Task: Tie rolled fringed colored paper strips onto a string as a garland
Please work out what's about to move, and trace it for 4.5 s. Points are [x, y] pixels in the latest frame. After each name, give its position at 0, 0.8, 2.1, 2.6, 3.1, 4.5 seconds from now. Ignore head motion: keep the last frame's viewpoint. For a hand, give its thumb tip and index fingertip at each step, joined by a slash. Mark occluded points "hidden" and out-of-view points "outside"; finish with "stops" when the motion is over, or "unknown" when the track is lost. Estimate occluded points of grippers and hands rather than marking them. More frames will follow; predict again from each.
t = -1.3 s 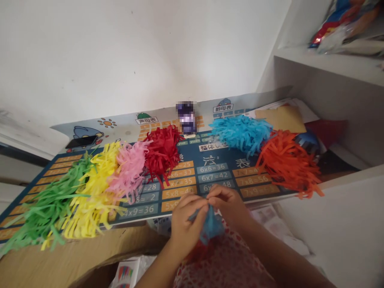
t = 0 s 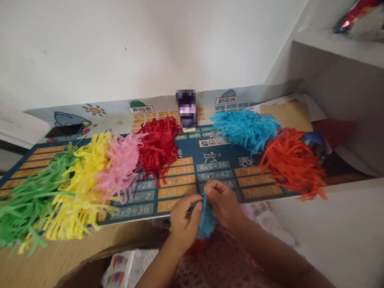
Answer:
blue fringed paper tassel: [206, 219] [197, 230] [201, 211] [193, 210] [196, 218] [204, 235]
small silver twist tie: hidden [214, 143] [206, 195] [206, 205] [206, 208] [210, 209]
left hand: [199, 202]/[204, 200] [190, 196]/[194, 200] [202, 199]/[204, 201] [202, 203]/[201, 206] [202, 207]/[204, 208] [204, 203]/[200, 205]
right hand: [205, 190]/[209, 195] [214, 144]/[212, 140] [208, 196]/[208, 194] [207, 201]/[205, 204] [208, 207]/[207, 208] [209, 202]/[205, 204]

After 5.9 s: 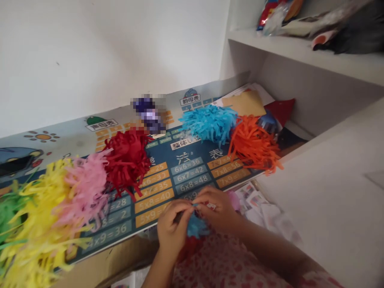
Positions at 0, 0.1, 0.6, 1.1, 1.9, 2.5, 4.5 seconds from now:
blue fringed paper tassel: [196, 225] [195, 226] [190, 225] [192, 224] [194, 220] [182, 244] [198, 248]
left hand: [190, 208]/[191, 209] [190, 208]/[192, 210] [186, 210]/[189, 212] [187, 210]/[190, 211] [189, 212]/[191, 212] [182, 239]/[182, 243] [216, 230]/[217, 234]
right hand: [197, 204]/[192, 205] [197, 204]/[192, 205] [195, 206]/[189, 207] [194, 206]/[189, 207] [195, 207]/[190, 208] [232, 210]/[229, 212] [290, 203]/[281, 203]

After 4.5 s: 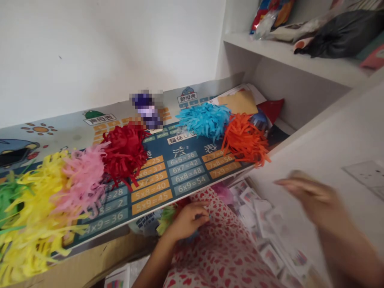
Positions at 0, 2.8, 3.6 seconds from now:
blue fringed paper tassel: [191, 235] [185, 226] [185, 226]
white string: hidden [232, 145] [242, 154]
left hand: [208, 218]/[209, 222] [145, 149]/[149, 149] [132, 146]/[130, 146]
right hand: [271, 188]/[264, 189] [230, 106]/[233, 105] [180, 129]/[183, 128]

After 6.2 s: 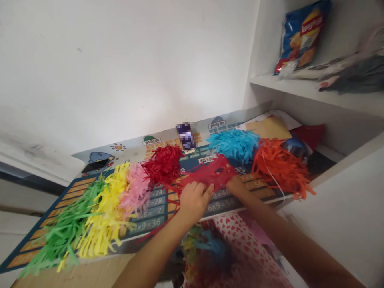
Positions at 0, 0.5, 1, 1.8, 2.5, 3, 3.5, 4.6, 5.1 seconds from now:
red fringed paper strip: [203, 176] [206, 189] [208, 188] [201, 191] [203, 191] [204, 191] [205, 191] [201, 187] [205, 186]
left hand: [209, 190]/[212, 185] [220, 203]/[222, 198] [213, 206]/[216, 200] [173, 202]/[178, 190] [194, 193]/[194, 196] [194, 188]/[191, 189] [194, 186]/[193, 182] [197, 192]/[199, 192] [195, 191]/[196, 192]
right hand: [218, 170]/[209, 165] [226, 205]/[215, 195] [218, 210]/[211, 195] [220, 195]/[213, 195] [212, 187]/[212, 190] [211, 184]/[214, 186] [212, 183]/[215, 185] [207, 191]/[207, 191] [215, 184]/[216, 187]

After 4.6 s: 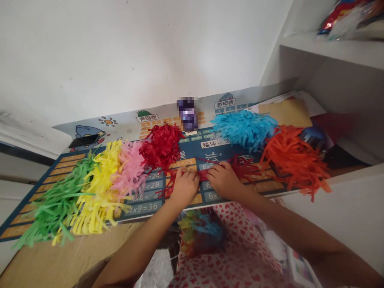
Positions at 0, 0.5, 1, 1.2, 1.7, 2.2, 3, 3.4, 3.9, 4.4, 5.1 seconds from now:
red fringed paper strip: [203, 175] [207, 174] [206, 174] [207, 175] [211, 173] [208, 173] stops
left hand: [198, 180]/[200, 180] [196, 179]/[197, 180] [196, 175]/[193, 179] [195, 175]/[193, 179] [199, 178]/[199, 178] [198, 175]/[198, 177] [194, 179]/[195, 179] [195, 174]/[193, 176] [195, 173]/[193, 175] [202, 177]/[200, 181] [199, 177]/[201, 176]
right hand: [210, 181]/[209, 180] [218, 173]/[219, 176] [215, 169]/[222, 173] [215, 169]/[222, 172] [222, 164]/[222, 163] [215, 172]/[218, 174] [219, 172]/[221, 174] [218, 170]/[222, 172] [218, 170]/[222, 171] [213, 173]/[215, 178] [213, 173]/[214, 175]

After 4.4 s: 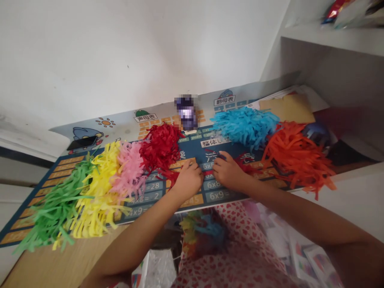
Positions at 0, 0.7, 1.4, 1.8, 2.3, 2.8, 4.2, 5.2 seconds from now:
red fringed paper strip: [208, 173] [206, 173] [207, 173] [207, 173] [208, 170] [211, 206] [151, 203] [191, 191]
small silver twist tie: hidden hidden hidden hidden hidden hidden [218, 138] [207, 179]
left hand: [202, 177]/[200, 181] [199, 177]/[201, 176] [196, 173]/[195, 177] [202, 177]/[205, 175] [206, 175]/[205, 175] [208, 202]/[213, 203] [162, 205]/[167, 204] [202, 182]/[206, 183]
right hand: [213, 173]/[216, 178] [213, 172]/[214, 175] [218, 170]/[220, 171] [217, 170]/[215, 172] [212, 173]/[216, 176] [211, 203]/[215, 207] [220, 142]/[219, 142] [207, 180]/[209, 178]

